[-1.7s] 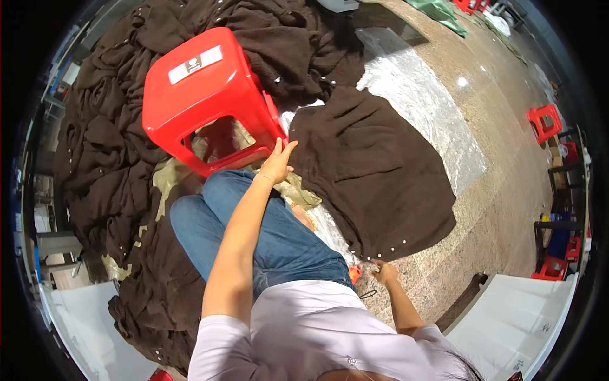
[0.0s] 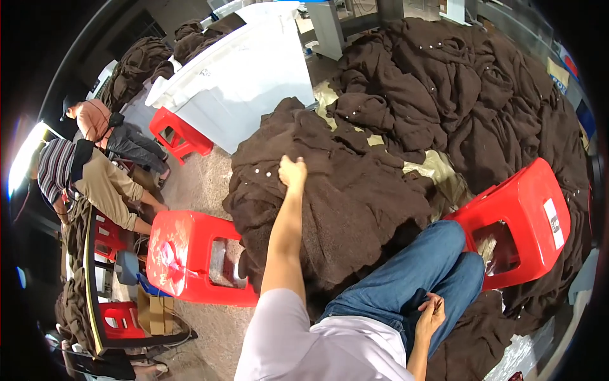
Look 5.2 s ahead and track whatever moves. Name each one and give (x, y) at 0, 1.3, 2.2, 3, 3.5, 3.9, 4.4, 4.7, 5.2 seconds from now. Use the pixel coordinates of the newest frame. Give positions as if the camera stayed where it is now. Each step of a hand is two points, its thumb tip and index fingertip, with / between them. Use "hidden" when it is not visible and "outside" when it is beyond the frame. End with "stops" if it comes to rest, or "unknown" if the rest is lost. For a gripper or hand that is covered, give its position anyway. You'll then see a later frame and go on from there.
brown knit garment with sparkly buttons: (309, 186) (409, 218) (549, 207) (580, 235) (456, 276) (457, 272) (470, 275) stops
small dark thread snips: (426, 300) hidden hidden hidden hidden (459, 358) (450, 337) (445, 293) (435, 278)
left hand: (304, 157)/(289, 157) (518, 273)/(505, 263) unknown
right hand: (434, 297)/(428, 296) (450, 255)/(467, 245) (493, 235)/(513, 227) unknown

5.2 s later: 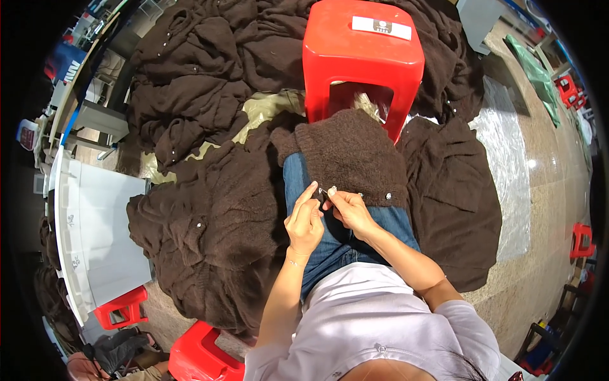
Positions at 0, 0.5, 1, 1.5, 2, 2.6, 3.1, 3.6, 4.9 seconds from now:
brown knit garment with sparkly buttons: (350, 156) (350, 156) (351, 157) (351, 156) (351, 157) (352, 156) (351, 154) (334, 155) (331, 161)
small dark thread snips: (325, 195) (328, 206) (318, 198) (318, 198) (322, 202) (324, 202) (382, 196) (395, 193) (389, 211)
left hand: (314, 206)/(318, 204) (319, 205)/(319, 209) (311, 201)/(312, 200) (312, 203)/(312, 202) (312, 204)/(313, 201) (313, 203)/(312, 201) (318, 194)/(305, 183) (238, 173)/(240, 171) (304, 210)/(299, 202)
right hand: (332, 189)/(328, 210) (334, 202)/(335, 213) (326, 196)/(325, 216) (322, 194)/(323, 214) (325, 193)/(324, 215) (328, 192)/(328, 216) (391, 182)/(374, 202) (383, 198)/(395, 179) (386, 209)/(379, 200)

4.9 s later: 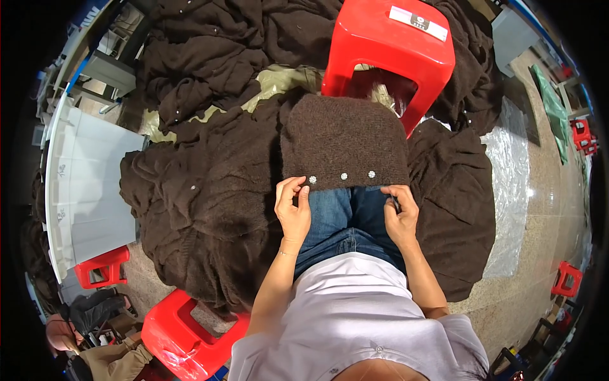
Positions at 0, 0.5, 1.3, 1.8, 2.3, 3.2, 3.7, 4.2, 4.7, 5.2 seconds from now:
small dark thread snips: (395, 204) (388, 204) (386, 205) (387, 205) (386, 204) (369, 181) (366, 184) (384, 198) (385, 205) (366, 193)
left hand: (308, 187)/(304, 178) (301, 186)/(300, 186) (313, 188)/(305, 182) (307, 189)/(305, 190) (301, 192)/(299, 194) (329, 186)/(328, 180) (340, 185)/(337, 176) (336, 181)/(332, 181) (365, 178)/(364, 176) (355, 179)/(356, 180)
right hand: (392, 201)/(387, 191) (386, 203)/(380, 194) (385, 202)/(379, 195) (384, 203)/(379, 196) (383, 200)/(379, 194) (356, 177)/(364, 201) (354, 183)/(360, 202) (367, 196)/(364, 200) (396, 191)/(372, 200) (372, 186)/(362, 205)

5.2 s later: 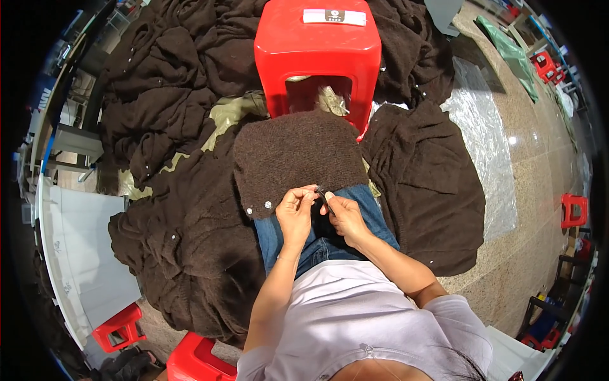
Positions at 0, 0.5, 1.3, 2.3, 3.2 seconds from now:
brown knit garment with sparkly buttons: (299, 157) (297, 160) (291, 161) (410, 151) (526, 147)
small dark thread snips: (325, 201) (356, 208) (345, 199) hidden (552, 304)
left hand: (311, 191)/(312, 191) (306, 235)/(309, 240) (242, 179)/(238, 168) (256, 145)/(265, 123) (481, 53)/(495, 57)
right hand: (329, 192)/(325, 214) (363, 193)/(350, 215) (328, 197)/(330, 192) unknown

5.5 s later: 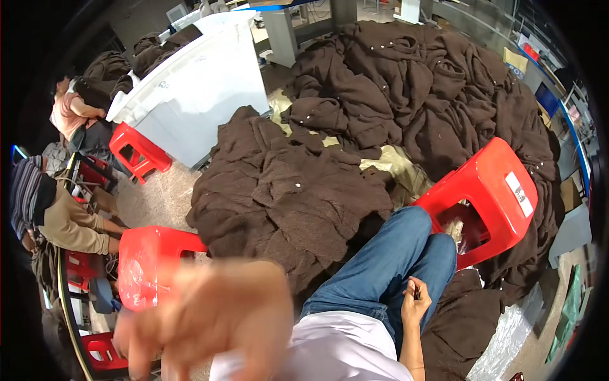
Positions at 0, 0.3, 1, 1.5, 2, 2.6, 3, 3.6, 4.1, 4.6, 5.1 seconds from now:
brown knit garment with sparkly buttons: (290, 205) (285, 207) (359, 212) (417, 97) (512, 163) (417, 262) (423, 263) stops
small dark thread snips: (415, 291) (409, 290) hidden hidden (586, 261) (420, 344) (429, 334) (398, 313) (387, 274) (383, 271) (387, 280)
left hand: (176, 331)/(146, 296) (283, 191)/(279, 177) (439, 287)/(448, 279) (431, 6)/(458, 7) (501, 26)/(511, 25) (368, 242)/(374, 241) (378, 260)/(379, 251) (379, 259)/(383, 253) (382, 261)/(383, 261) (381, 262)/(382, 261) (376, 256)/(376, 256)
right hand: (411, 282)/(411, 280) (408, 282)/(408, 280) (413, 263)/(398, 246) (444, 162)/(448, 150) (585, 246)/(589, 242) (420, 342)/(426, 335) (428, 325)/(430, 321) (396, 308)/(397, 302) (397, 271)/(380, 281) (390, 269)/(374, 282) (396, 277)/(380, 290)

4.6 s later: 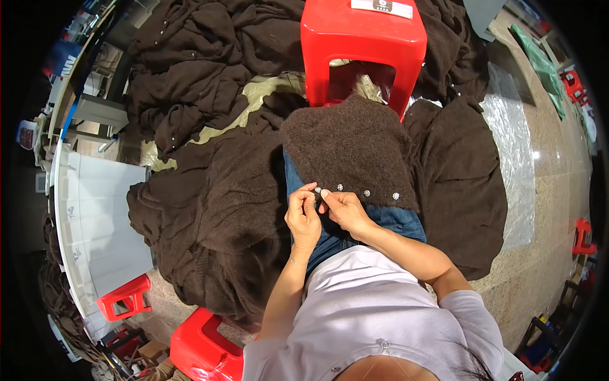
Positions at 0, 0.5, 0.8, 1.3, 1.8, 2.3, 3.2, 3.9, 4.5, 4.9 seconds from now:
small dark thread snips: (321, 198) (330, 203) (382, 201) (363, 188) (365, 189) (355, 213) (354, 222) (393, 213) (370, 208) (372, 206)
left hand: (310, 194)/(310, 193) (300, 195)/(300, 194) (293, 196)/(292, 194) (319, 190)/(320, 181) (334, 195)/(329, 189) (327, 191)/(328, 189) (323, 194)/(322, 189) (359, 194)/(356, 191) (360, 200)/(360, 199) (357, 201)/(357, 199)
right hand: (324, 191)/(323, 214) (335, 193)/(333, 217) (385, 186)/(372, 206) (353, 186)/(359, 203) (355, 186)/(359, 204) (360, 193)/(345, 223) (357, 209)/(356, 234) (382, 216)/(378, 225) (376, 203)/(369, 224) (381, 205)/(374, 227)

